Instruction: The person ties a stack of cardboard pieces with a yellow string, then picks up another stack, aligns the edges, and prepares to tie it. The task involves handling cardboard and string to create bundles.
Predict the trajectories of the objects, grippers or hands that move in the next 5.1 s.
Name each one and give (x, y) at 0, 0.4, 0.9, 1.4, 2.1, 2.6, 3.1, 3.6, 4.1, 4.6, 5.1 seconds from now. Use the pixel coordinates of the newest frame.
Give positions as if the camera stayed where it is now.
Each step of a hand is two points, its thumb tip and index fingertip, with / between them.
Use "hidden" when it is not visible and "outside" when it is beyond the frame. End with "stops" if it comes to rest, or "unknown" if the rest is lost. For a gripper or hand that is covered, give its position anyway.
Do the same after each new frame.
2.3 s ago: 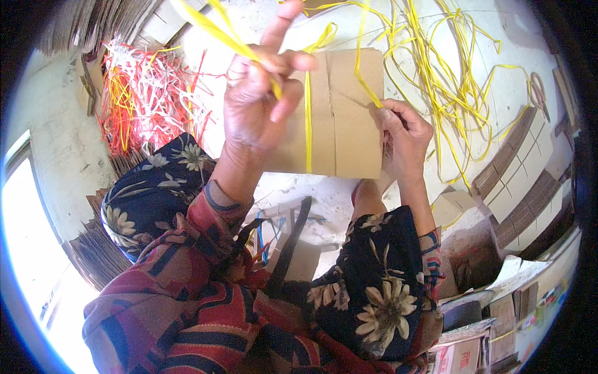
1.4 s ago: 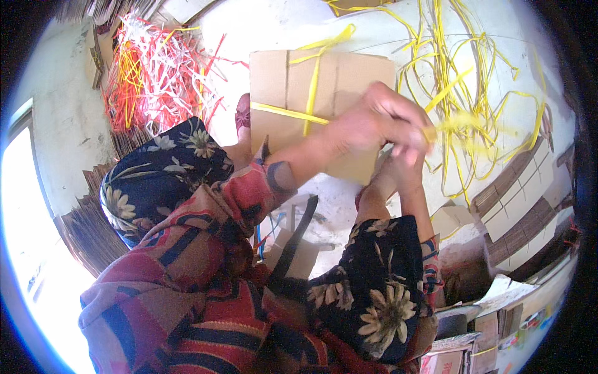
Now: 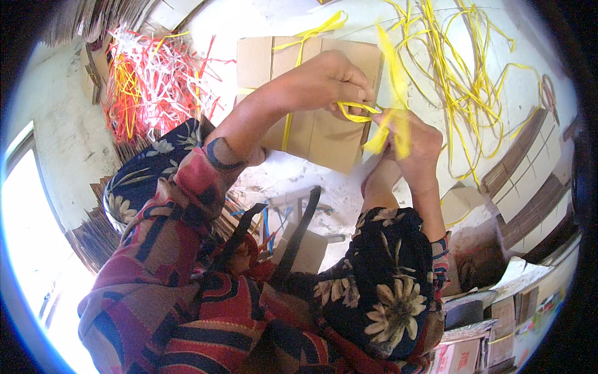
yellow tying string: (360, 110) (359, 107) (375, 110) (375, 110) (376, 117) (376, 113) (371, 110) (368, 109) (424, 83) (347, 99) (365, 94)
left hand: (368, 99)/(368, 100) (366, 76)/(357, 86) (342, 102)/(353, 97) (343, 105)/(340, 111) (358, 124)/(351, 110) (360, 119)/(351, 107) (358, 106)/(342, 103) (352, 88)/(337, 103) (431, 134)/(419, 127) (387, 104)/(422, 76) (364, 95)/(403, 46)
right hand: (385, 127)/(380, 115) (374, 137)/(371, 115) (394, 116)/(401, 113) (427, 101)/(409, 117) (427, 99)/(415, 109) (387, 111)/(383, 122) (402, 93)/(399, 117) (397, 90)/(400, 116) (379, 92)/(375, 93) (368, 100)/(360, 98) (381, 98)/(366, 92)

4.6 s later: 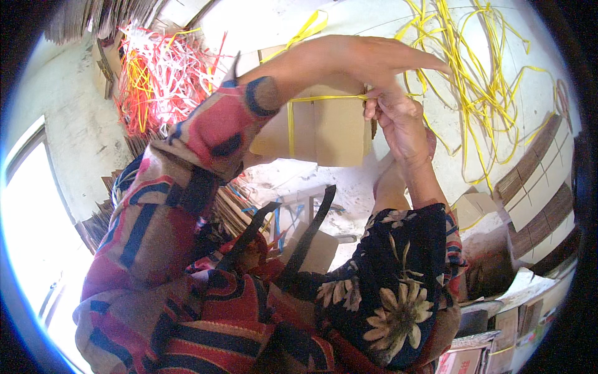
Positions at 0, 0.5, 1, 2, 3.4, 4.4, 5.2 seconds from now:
yellow tying string: (360, 96) (378, 92) (377, 96) (382, 97) (370, 106) (370, 94) (340, 90)
left hand: (400, 103)/(437, 75) (377, 93)/(417, 42) (369, 107)/(373, 82) (373, 95)/(367, 95) (363, 92)/(352, 91) (343, 54)/(342, 77) (333, 47)/(325, 14)
right hand: (381, 98)/(373, 96) (395, 96)/(380, 90) (390, 89)/(378, 87) (380, 101)/(375, 93) (383, 119)/(382, 109) (385, 134)/(388, 133) (351, 103)/(387, 44)

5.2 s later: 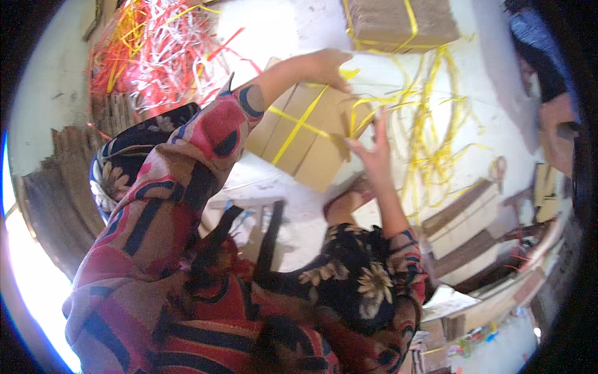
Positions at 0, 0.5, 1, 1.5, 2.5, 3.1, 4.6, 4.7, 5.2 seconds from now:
stack of cardboard pieces: (301, 123) (301, 123) (301, 123) (301, 123) (301, 123) (301, 123) (301, 123) (306, 128) (302, 136)
yellow tying string: (348, 131) (348, 131) (348, 131) (348, 131) (348, 131) (348, 131) (348, 131) (343, 146) (315, 170)
left hand: (347, 94)/(348, 62) (356, 45)/(361, 23) (278, 73)/(266, 55) (268, 92)/(268, 82) (267, 101)/(272, 95) (271, 98)/(261, 80) (252, 95)/(262, 101) (270, 94)/(277, 102) (275, 96)/(294, 98)
right hand: (345, 142)/(385, 108) (401, 119)/(416, 115) (377, 264)/(374, 260) (398, 260)/(387, 257) (393, 288)/(392, 291) (409, 297)/(425, 289) (394, 151)/(380, 151) (392, 149)/(376, 144) unknown

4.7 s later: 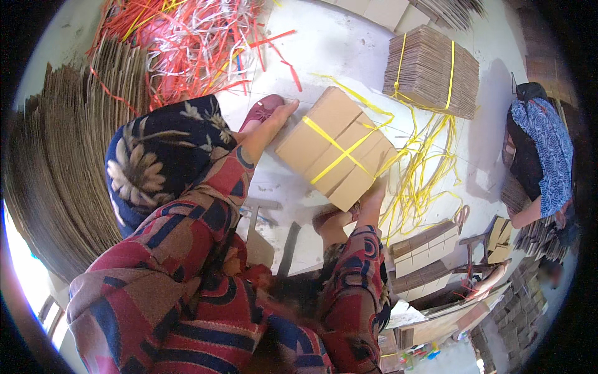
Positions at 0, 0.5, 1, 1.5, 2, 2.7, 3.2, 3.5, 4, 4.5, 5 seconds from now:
stack of cardboard pieces: (336, 148) (341, 156) (403, 242) (450, 231) (489, 124) (476, 77) (463, 56) stops
yellow tying string: (366, 170) (363, 192) (404, 292) (450, 288) (498, 173) (505, 110) (500, 103) stops
left hand: (297, 102)/(294, 109) (311, 109)/(320, 113) (427, 141)/(412, 130) (463, 120)/(453, 121) (498, 32)/(480, 37) outside/(459, 6) (248, 49)/(247, 46) (210, 115)/(206, 117) (157, 47)/(157, 43) (180, 10)/(169, 4) (151, 33)/(149, 30)

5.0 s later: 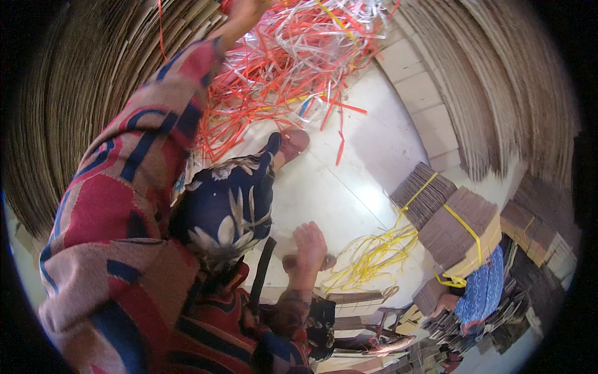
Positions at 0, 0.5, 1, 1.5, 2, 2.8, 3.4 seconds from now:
long yellow strings: (336, 21) (300, 313) (273, 321) (304, 314) (276, 333) (310, 340) (283, 342)
left hand: (262, 6)/outside (253, 321)/(263, 325) (118, 121)/(148, 64) unknown
right hand: (314, 228)/(311, 223) (274, 345)/(295, 306) (318, 361)/(320, 356) (294, 322)/(295, 319) (312, 346)/(308, 343) (290, 351)/(284, 345) (262, 344)/(259, 340)

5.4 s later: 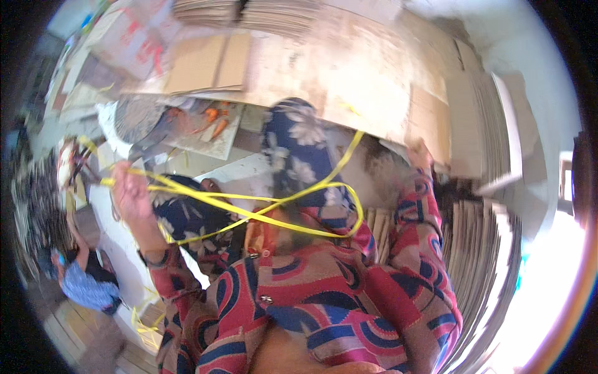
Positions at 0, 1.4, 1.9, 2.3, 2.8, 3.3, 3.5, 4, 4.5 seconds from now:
long yellow strings: (234, 208) (234, 139) (253, 118) (262, 111) (344, 65) (338, 73) (328, 67) (354, 76) (361, 67)
left hand: (115, 171)/(122, 166) (172, 97)/(185, 91) (142, 96)/(152, 90) (116, 108)/(127, 100) (179, 66)/(187, 62) (199, 47)/(204, 46) (216, 36)/(222, 36) (276, 79)/(274, 70) (266, 61)/(267, 47)
right hand: (409, 143)/(418, 139) (271, 139)/(262, 145) (382, 138)/(379, 140) (433, 128)/(431, 130) (532, 128)/(532, 136) (496, 145)/(503, 149) (466, 128)/(474, 133) (438, 121)/(446, 125) (443, 118)/(457, 111)

